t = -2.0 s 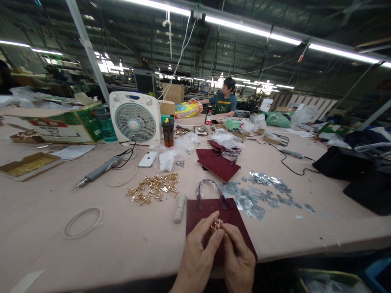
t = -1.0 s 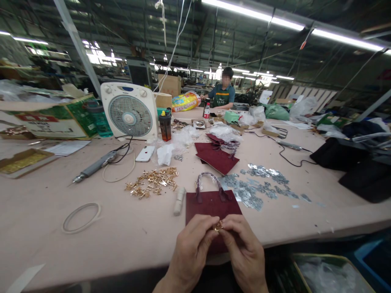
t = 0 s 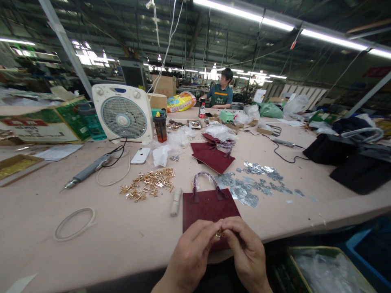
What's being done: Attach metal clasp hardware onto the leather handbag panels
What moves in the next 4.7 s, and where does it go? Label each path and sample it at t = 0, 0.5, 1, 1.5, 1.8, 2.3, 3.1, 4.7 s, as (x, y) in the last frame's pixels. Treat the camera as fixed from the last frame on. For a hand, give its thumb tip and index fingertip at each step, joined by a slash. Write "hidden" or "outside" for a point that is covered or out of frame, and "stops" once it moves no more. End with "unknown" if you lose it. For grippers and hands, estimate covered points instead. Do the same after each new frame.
burgundy handbag panel with handle and beige backing: (212, 217) (212, 217) (211, 223) (215, 221) (216, 221) (208, 224) (207, 221) (208, 220)
gold twist-lock clasp: (218, 234) (220, 228) (212, 201) (203, 194) (213, 194) (228, 194) (213, 195) (209, 195)
left hand: (215, 238)/(226, 226) (221, 247)/(231, 236) (193, 213)/(189, 196) (194, 201)/(186, 188) (205, 199)/(198, 189) (194, 203)/(207, 202) (193, 202)/(207, 202) (197, 204)/(204, 198)
right hand: (227, 231)/(222, 231) (231, 231)/(217, 224) (215, 197)/(215, 198) (206, 197)/(206, 188) (212, 195)/(211, 195) (230, 191)/(229, 195) (216, 192)/(217, 190) (215, 198)/(208, 192)

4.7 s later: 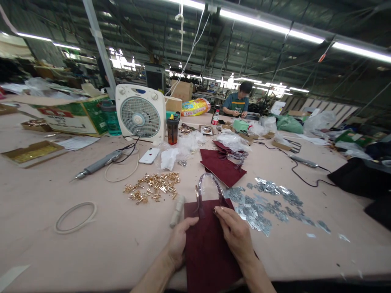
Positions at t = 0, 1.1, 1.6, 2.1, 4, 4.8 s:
burgundy handbag panel with handle and beige backing: (211, 243) (213, 247) (213, 248) (213, 248) (230, 248) (232, 250)
gold twist-lock clasp: (216, 212) (216, 211) (215, 211) (214, 211) hidden (220, 221)
cloth-wrapped cylindrical tool: (177, 211) (177, 211) (177, 211) (177, 211) (177, 211) (150, 227)
left hand: (201, 220)/(210, 214) (200, 220)/(207, 215) (199, 219)/(206, 217) (199, 219)/(206, 216) (202, 217)/(205, 217) (203, 223)/(206, 221)
right hand: (222, 217)/(215, 209) (220, 221)/(208, 210) (220, 219)/(210, 211) (215, 218)/(209, 211) (188, 214)/(184, 204) (152, 224)/(150, 218)

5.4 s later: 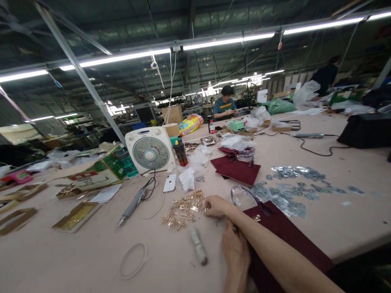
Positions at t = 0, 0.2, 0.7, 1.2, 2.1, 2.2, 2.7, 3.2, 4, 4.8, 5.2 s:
burgundy handbag panel with handle and beige backing: (280, 240) (278, 242) (252, 228) (250, 231) (253, 232) (253, 231) (254, 233) (250, 231) (250, 236) (254, 233) (255, 240)
gold twist-lock clasp: (257, 218) (257, 219) (248, 213) (238, 208) (238, 211) (239, 212) (237, 211) (235, 209) (237, 212) (240, 210) (241, 209)
small gold strap loop: (205, 209) (207, 203) (231, 206) (229, 216) (224, 217) (225, 217) (224, 219) (222, 221) (223, 221) stops
small gold strap loop: hidden hidden hidden hidden hidden hidden hidden hidden (204, 198) (217, 194) (242, 208)
left hand: (240, 223)/(239, 218) (237, 221)/(237, 215) (216, 212)/(222, 208) (215, 212)/(224, 209) (219, 215)/(224, 215) (218, 216)/(223, 217) (210, 215)/(220, 210) (210, 215)/(220, 209) (212, 215)/(218, 206) (214, 215)/(218, 206) (215, 216)/(217, 206)
right hand: (209, 216)/(207, 213) (209, 207)/(205, 204) (236, 205)/(235, 204) (232, 221)/(230, 215) (226, 222)/(225, 217) (226, 223)/(224, 218) (207, 210)/(204, 207) (204, 212)/(198, 206) (205, 197)/(203, 198) (218, 193)/(217, 192) (244, 208)/(243, 202)

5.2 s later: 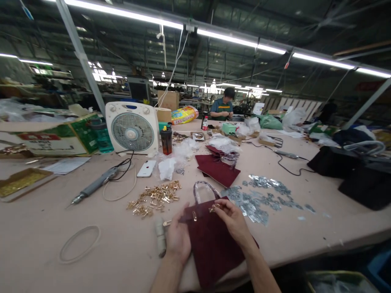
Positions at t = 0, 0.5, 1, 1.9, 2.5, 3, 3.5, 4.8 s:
burgundy handbag panel with handle and beige backing: (217, 239) (219, 251) (221, 253) (221, 249) (224, 247) (222, 246) (222, 245) (211, 248)
gold twist-lock clasp: (212, 208) (214, 219) hidden hidden hidden hidden hidden hidden
small gold strap loop: (194, 216) (195, 225) hidden hidden hidden hidden hidden hidden
small gold strap loop: (213, 208) (239, 211) (241, 212) (237, 211) (235, 209) (234, 209) hidden hidden
left hand: (185, 210)/(189, 201) (190, 211)/(189, 203) (235, 217)/(232, 212) (245, 194)/(245, 202) (236, 224)/(224, 209) (234, 224)/(223, 209) (232, 214)/(223, 209) unknown
right hand: (216, 207)/(215, 202) (239, 214)/(238, 212) (242, 215)/(241, 211) (232, 214)/(231, 211) (235, 211)/(234, 210) (236, 211)/(234, 209) (237, 211)/(233, 209) (261, 237)/(225, 237)

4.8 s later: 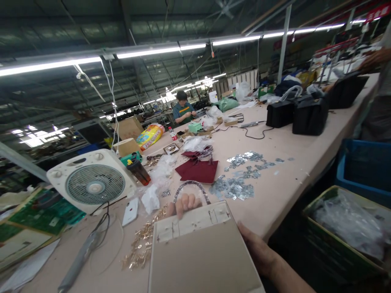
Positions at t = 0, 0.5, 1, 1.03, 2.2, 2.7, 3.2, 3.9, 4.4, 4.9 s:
burgundy handbag panel with handle and beige backing: (200, 260) (215, 264) (215, 260) (216, 259) (221, 258) (216, 250) (217, 255) (218, 262) (220, 256) (218, 252)
cloth-wrapped cylindrical tool: (158, 279) (158, 279) (158, 279) (158, 279) hidden (182, 272) (264, 189) (260, 188) stops
right hand: (237, 221)/(214, 239) (231, 216)/(219, 218) (224, 214)/(225, 205) (224, 213)/(226, 205) (227, 211)/(234, 192) (214, 264)/(204, 235) (263, 190)/(262, 182) (221, 228)/(213, 227) (224, 228)/(215, 214) (229, 217)/(223, 213)

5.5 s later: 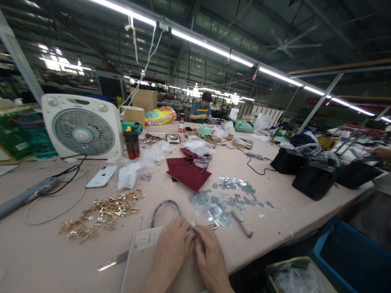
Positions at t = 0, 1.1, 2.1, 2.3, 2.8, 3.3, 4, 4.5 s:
burgundy handbag panel with handle and beige backing: (167, 270) (167, 271) (168, 278) (167, 277) (169, 279) (172, 273) (168, 272) (166, 280)
thin silver backing plate: hidden (207, 207) (190, 229) (190, 229) (187, 232) stops
thin silver backing plate: hidden hidden hidden hidden hidden hidden (212, 212) (198, 216)
left hand: (190, 233)/(191, 233) (191, 232)/(192, 234) (196, 240)/(191, 230) (194, 239)/(191, 229) (182, 246)/(183, 224) (168, 247)/(168, 232) (170, 250)/(171, 230) (176, 256)/(169, 232)
right hand: (199, 238)/(193, 227) (205, 206)/(206, 205) (192, 227)/(191, 230) (191, 227)/(189, 228) (192, 229)/(189, 228) (202, 223)/(200, 217) (210, 212)/(211, 209) (200, 219)/(200, 215)

